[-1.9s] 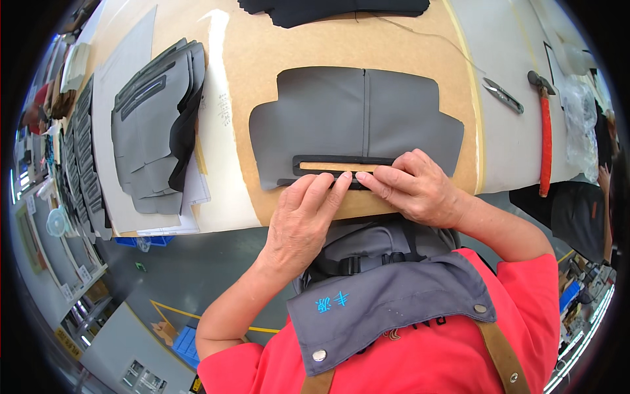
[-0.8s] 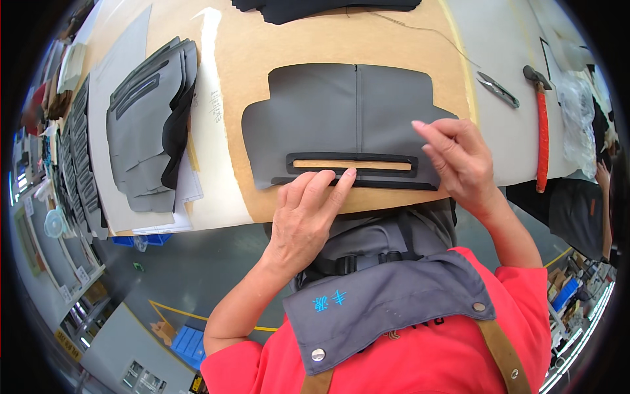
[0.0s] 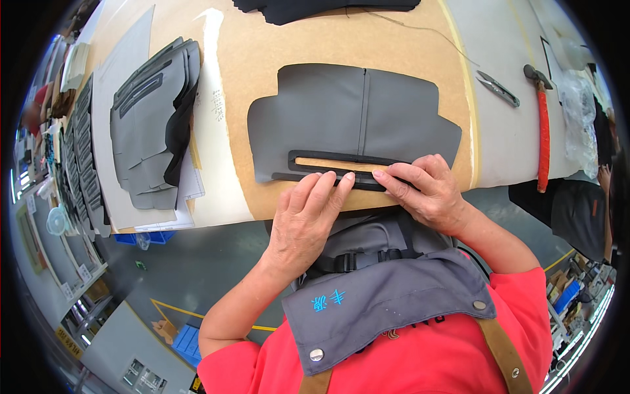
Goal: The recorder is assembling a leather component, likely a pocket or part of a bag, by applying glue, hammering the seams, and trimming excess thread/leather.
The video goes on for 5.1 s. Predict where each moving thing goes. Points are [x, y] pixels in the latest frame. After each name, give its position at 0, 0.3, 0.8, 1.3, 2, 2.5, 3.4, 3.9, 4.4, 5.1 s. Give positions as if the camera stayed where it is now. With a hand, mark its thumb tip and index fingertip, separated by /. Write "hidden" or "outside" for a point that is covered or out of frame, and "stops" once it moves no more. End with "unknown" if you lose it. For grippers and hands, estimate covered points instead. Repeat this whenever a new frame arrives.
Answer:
grey leather panel with slot: [354, 125] [357, 122] [343, 114] [347, 109] [344, 102] [339, 99] [351, 104] stops
red-handled hammer: [543, 122] [543, 122] [543, 122] [540, 106] [438, 142] [400, 137] [348, 130] [351, 127] [398, 147] [396, 159]
left hand: [318, 209]/[349, 177] [324, 205]/[353, 174] [308, 197]/[343, 157] [318, 194]/[350, 155] [315, 177]/[323, 151] [334, 175]/[351, 152] [337, 185]/[357, 156] [342, 187]/[357, 158] [311, 164]/[315, 150] [308, 166]/[314, 155]
right hand: [396, 191]/[380, 172] [402, 190]/[384, 170] [462, 115]/[463, 96] [536, 117]/[543, 117] [440, 174]/[439, 121] [406, 162]/[407, 124] [368, 149]/[380, 134] [374, 149]/[377, 128] [431, 170]/[400, 138] [423, 180]/[389, 151]

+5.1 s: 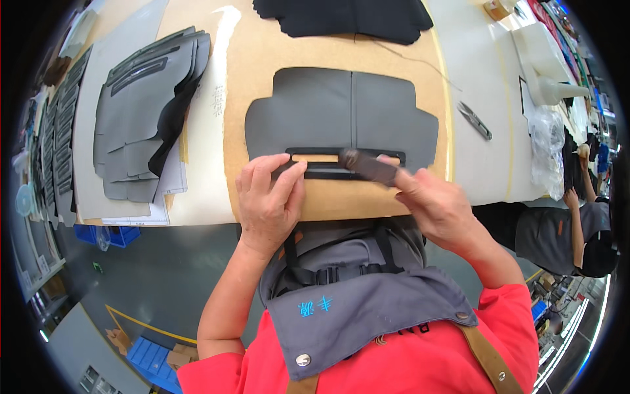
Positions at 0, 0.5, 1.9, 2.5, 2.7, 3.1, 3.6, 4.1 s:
grey leather panel with slot: [343, 121] [341, 121] [344, 133] [352, 130] stops
red-handled hammer: [382, 171] [383, 168] [492, 112] [509, 133] stops
left hand: [292, 174]/[301, 164] [292, 172]/[299, 162] [301, 185]/[324, 168] [315, 186]/[335, 170] [310, 190]/[334, 173] [309, 190]/[326, 177] [329, 207]/[311, 177] [323, 162]/[316, 148]
right hand: [402, 195]/[375, 164] [408, 191]/[388, 157] [482, 127]/[489, 106] [375, 190]/[364, 176] [367, 193]/[352, 178] [368, 188]/[368, 173] [351, 181]/[349, 162] [341, 193]/[331, 170]

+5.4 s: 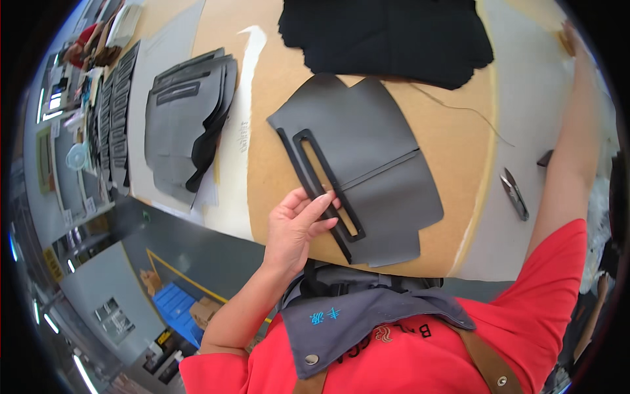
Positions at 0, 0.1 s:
grey leather panel with slot: [361, 170] [337, 186]
left hand: [323, 188]/[317, 184] [309, 223]/[303, 209]

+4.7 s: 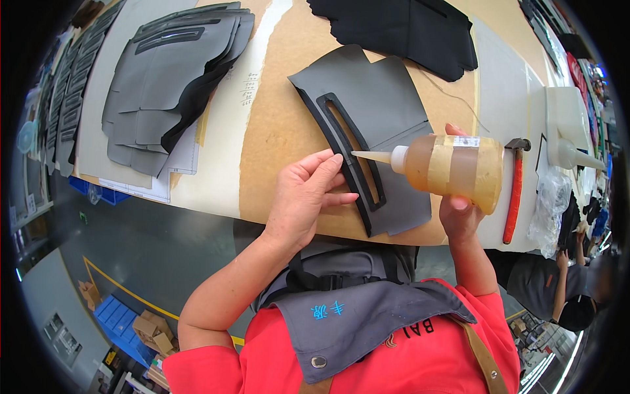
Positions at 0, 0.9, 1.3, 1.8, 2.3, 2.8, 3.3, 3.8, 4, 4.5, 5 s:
grey leather panel with slot: [371, 136] [371, 138] [375, 142] [358, 141] [361, 145] [368, 141] [362, 140] [515, 56] [494, 55] [504, 50] [504, 50]
glue squeeze bottle: [448, 167] [453, 166] [595, 139] [549, 82] stops
grey leather panel with slot: [170, 80] [170, 80] [170, 80] [170, 80] [170, 80] [170, 80] [170, 80] [170, 80] [170, 80] [170, 80] [159, 74]
left hand: [339, 155]/[350, 153] [337, 155]/[348, 153] [336, 153]/[347, 150] [319, 159]/[329, 155] [324, 159]/[333, 155] [329, 154]/[338, 149] [326, 155]/[332, 146] [358, 155]/[365, 143] [339, 167]/[345, 156] [338, 166]/[346, 149] [317, 200]/[326, 186]
right hand: [450, 203]/[470, 136] [474, 197]/[470, 131] [587, 145]/[573, 102] [548, 89]/[542, 71] [538, 86]/[538, 77] [443, 76]/[437, 67] [400, 135]/[414, 127] [532, 59]/[528, 57] [512, 52]/[512, 54] outside [226, 59]/[220, 59]

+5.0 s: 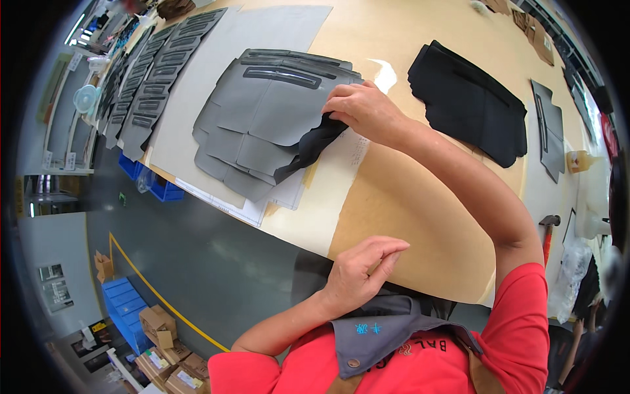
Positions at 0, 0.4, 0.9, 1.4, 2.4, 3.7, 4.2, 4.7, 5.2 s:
grey leather panel with slot: [276, 108] [330, 151] [435, 253] [429, 256] [422, 256] [416, 248] [413, 249] [407, 245] [404, 244]
left hand: [395, 254]/[405, 245] [397, 298]/[410, 291] [405, 251]/[416, 225] [401, 230]/[408, 198] [395, 230]/[401, 195] [401, 214]/[412, 190] [408, 226]/[422, 202] [411, 234]/[426, 208] [410, 236]/[430, 214]
right hand: [333, 114]/[327, 112] [402, 180]/[402, 177] [456, 224]/[466, 208] [429, 203]/[433, 196] [408, 207]/[404, 182] [434, 217]/[428, 196] [439, 224]/[436, 209] [436, 232]/[434, 218] [438, 235]/[437, 223]

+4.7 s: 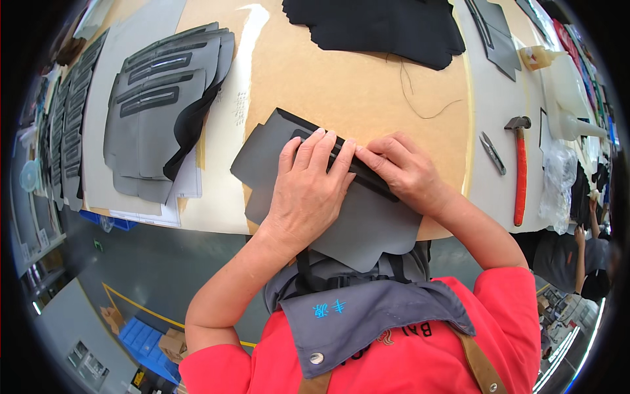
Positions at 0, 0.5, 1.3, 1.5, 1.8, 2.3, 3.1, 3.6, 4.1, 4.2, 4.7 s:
grey leather panel with slot: [333, 193] [329, 193] [326, 194] [327, 193] [326, 196] [325, 194] [335, 197] [355, 180] [373, 175] [366, 176] [370, 187]
metal thread snips: [493, 153] [493, 153] [493, 153] [493, 153] [493, 153] [493, 153] [493, 153] [493, 153] [501, 147] [479, 141] [384, 148]
left hand: [342, 175]/[348, 141] [342, 178]/[356, 147] [347, 184]/[360, 154] [350, 186]/[362, 155] [359, 192]/[368, 161] [367, 197]/[380, 168] [362, 188]/[380, 160] [316, 161]/[307, 153] [331, 158]/[329, 155] [331, 157]/[329, 155] [329, 161]/[329, 172]
right hand: [372, 165]/[362, 150] [376, 168]/[368, 155] [388, 176]/[380, 158] [392, 178]/[377, 160] [397, 184]/[383, 167] [403, 186]/[400, 167] [421, 188]/[408, 173] [499, 153]/[507, 137] [491, 149]/[490, 141] [471, 147]/[464, 138] [384, 160]/[381, 157]

